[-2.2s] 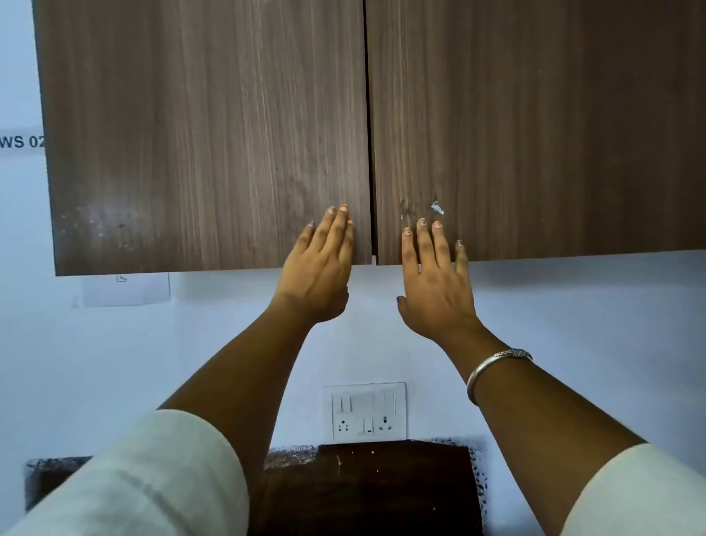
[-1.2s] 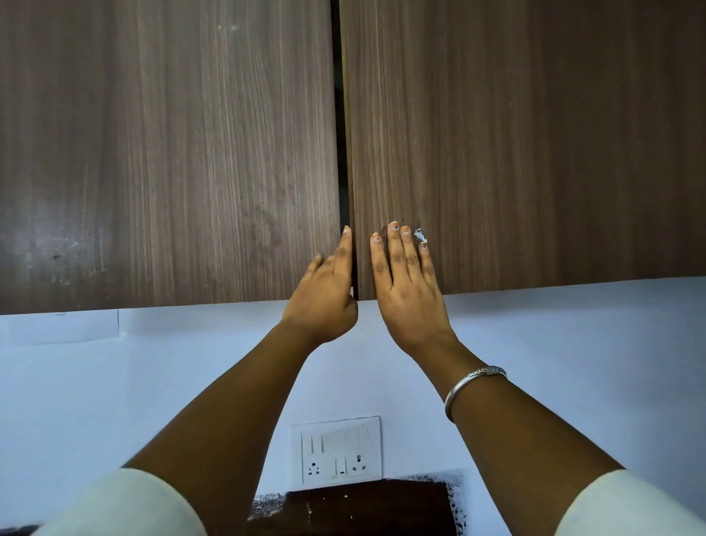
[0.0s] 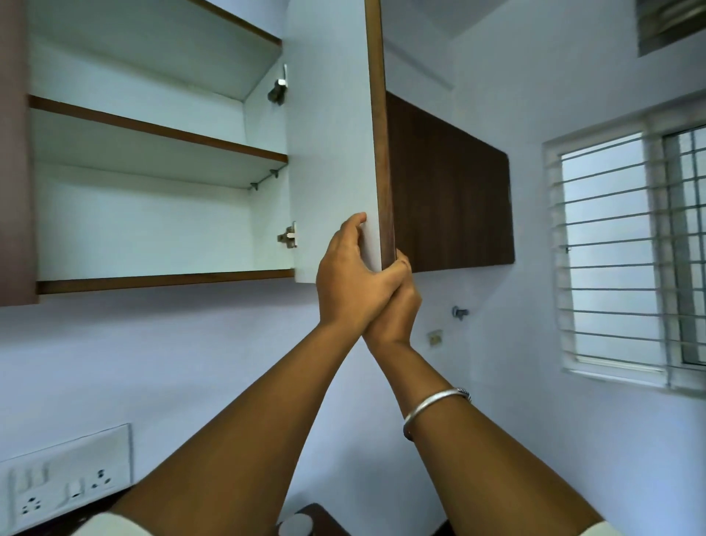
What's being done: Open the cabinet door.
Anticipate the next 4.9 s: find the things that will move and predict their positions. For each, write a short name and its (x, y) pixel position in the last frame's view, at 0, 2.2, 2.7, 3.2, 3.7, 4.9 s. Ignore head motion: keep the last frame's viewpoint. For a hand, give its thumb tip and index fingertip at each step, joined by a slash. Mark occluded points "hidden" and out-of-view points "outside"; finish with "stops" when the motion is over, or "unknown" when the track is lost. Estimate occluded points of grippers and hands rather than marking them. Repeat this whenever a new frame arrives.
right wooden cabinet door: (336, 138) (284, 202) (284, 202) (284, 202) hidden hidden
left wooden cabinet door: (15, 152) (15, 152) outside outside outside hidden
left hand: (405, 250)/(364, 208) (90, 316)/(82, 285) outside outside outside unknown
right hand: (392, 264)/(373, 249) (98, 305)/(103, 302) outside/(45, 251) outside/(18, 266) outside unknown

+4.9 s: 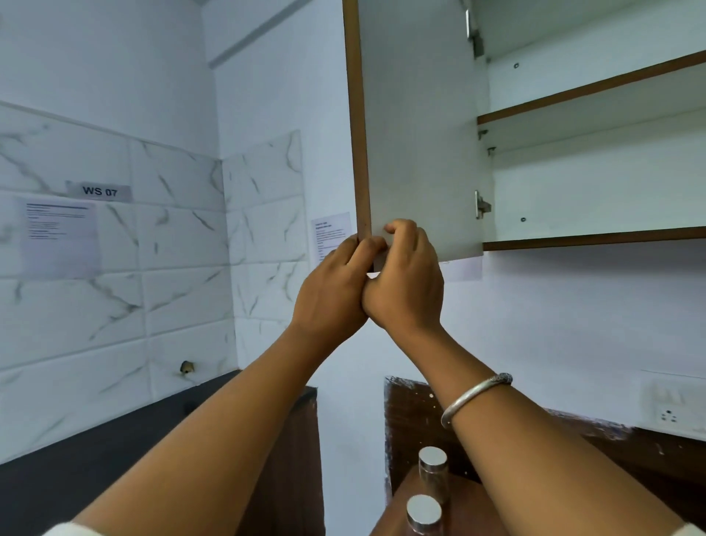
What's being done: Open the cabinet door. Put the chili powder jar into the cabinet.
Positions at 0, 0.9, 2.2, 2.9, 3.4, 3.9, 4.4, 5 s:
left wooden cabinet door: (417, 130) (390, 200) hidden hidden hidden hidden (462, 256) (462, 256)
left hand: (375, 286)/(382, 249) (358, 278)/(362, 253) outside outside outside outside outside outside
right hand: (369, 259)/(386, 234) (350, 265)/(375, 228) outside outside outside outside outside outside

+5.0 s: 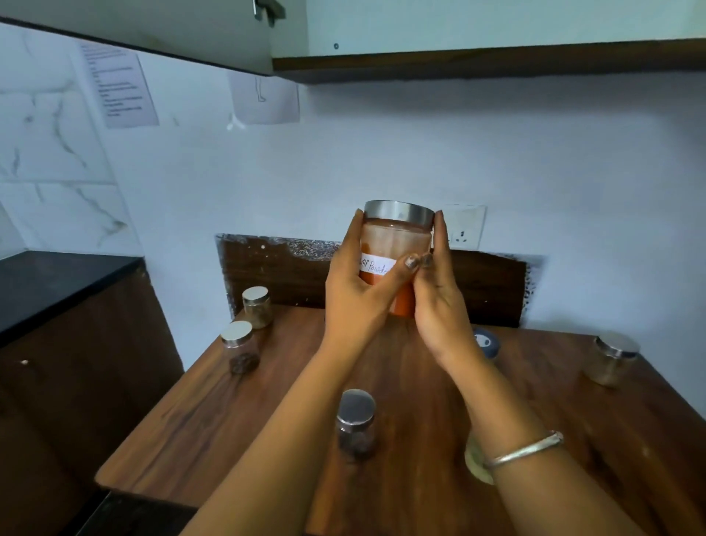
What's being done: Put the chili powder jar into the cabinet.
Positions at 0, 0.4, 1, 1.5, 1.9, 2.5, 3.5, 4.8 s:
red chili powder jar with silver lid: (395, 259) (487, 217) (479, 195) (448, 173) (407, 107) (335, 6) (293, 21) (299, 27)
left hand: (417, 257)/(365, 207) (483, 262)/(448, 179) (465, 254)/(442, 157) (447, 221)/(422, 136) (408, 159)/(385, 77) (333, 55)/(314, 4) (304, 71)/(283, 39) (355, 202)/(357, 150)
right hand: (417, 254)/(436, 211) (453, 270)/(511, 179) (471, 251)/(506, 164) (438, 225)/(482, 139) (402, 162)/(440, 79) (333, 53)/outside (305, 70)/(325, 40) (353, 198)/(361, 158)

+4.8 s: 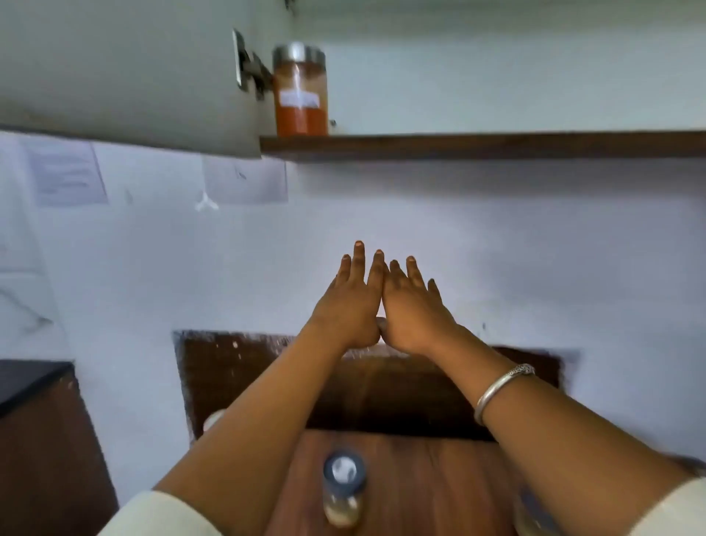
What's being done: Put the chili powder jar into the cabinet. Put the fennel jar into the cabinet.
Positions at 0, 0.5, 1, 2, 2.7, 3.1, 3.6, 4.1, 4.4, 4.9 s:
fennel jar with silver lid: outside outside outside outside (667, 532) (626, 506) (627, 505) (578, 474) (539, 427) (431, 237)
left hand: (377, 321)/(377, 249) outside/(551, 497) outside outside/(582, 478) outside/(561, 429) (605, 530)/(530, 423) outside/(525, 411) outside/(497, 399) (547, 500)/(476, 360) (424, 306)/(389, 192)
right hand: (375, 316)/(381, 258) outside/(543, 498) outside outside/(655, 492) (665, 503)/(630, 460) outside/(629, 447) outside/(624, 425) outside/(601, 406) (542, 499)/(575, 369) (422, 304)/(491, 191)

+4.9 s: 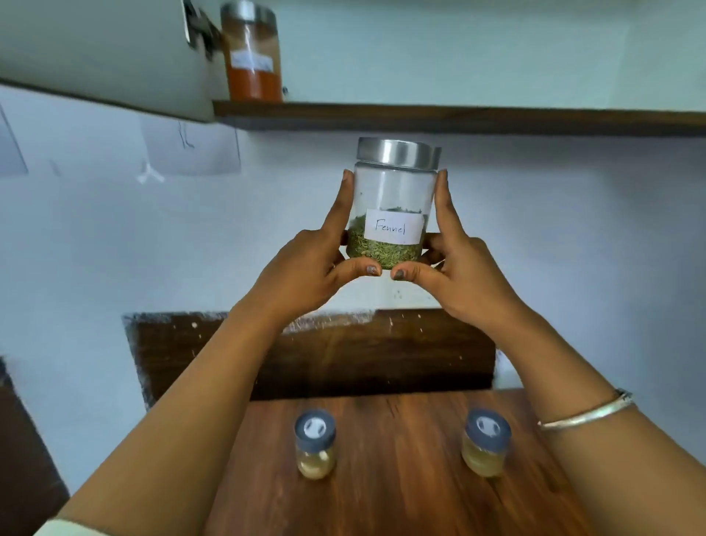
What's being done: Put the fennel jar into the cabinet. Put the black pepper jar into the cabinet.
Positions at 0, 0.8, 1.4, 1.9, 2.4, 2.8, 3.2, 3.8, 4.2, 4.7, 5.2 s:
fennel jar with silver lid: (392, 204) (322, 61) (315, 52) (312, 62) stops
left hand: (387, 263)/(354, 166) (313, 92)/(290, 60) (307, 95)/(284, 58) (306, 103)/(293, 80) (309, 91)/(300, 80) (335, 169)/(312, 106) (429, 299)/(429, 241) outside outside outside outside/(678, 445)
right hand: (385, 264)/(439, 165) (324, 98)/(352, 69) (310, 96)/(336, 54) (319, 96)/(335, 74) (322, 104)/(338, 108) (317, 173)/(328, 103) (426, 307)/(429, 250) outside outside outside outside

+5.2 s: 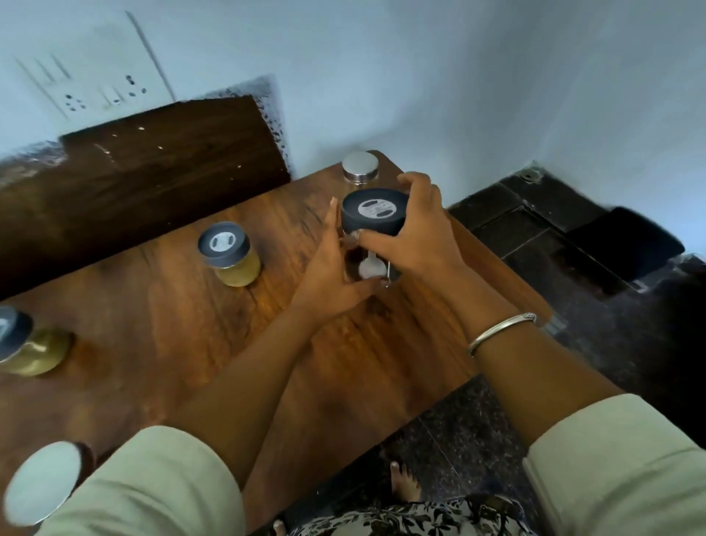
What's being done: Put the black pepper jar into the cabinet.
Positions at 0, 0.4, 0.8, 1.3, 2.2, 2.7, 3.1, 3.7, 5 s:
black pepper jar with gray lid: (374, 234) (198, 209) (79, 206) outside outside hidden hidden hidden hidden
left hand: (392, 278)/(338, 198) (256, 240)/(195, 176) (166, 242)/(71, 164) (33, 250)/(14, 171) outside unknown
right hand: (354, 235)/(396, 175) (228, 208)/(272, 134) (112, 206)/(176, 128) (7, 228)/(58, 155) outside unknown

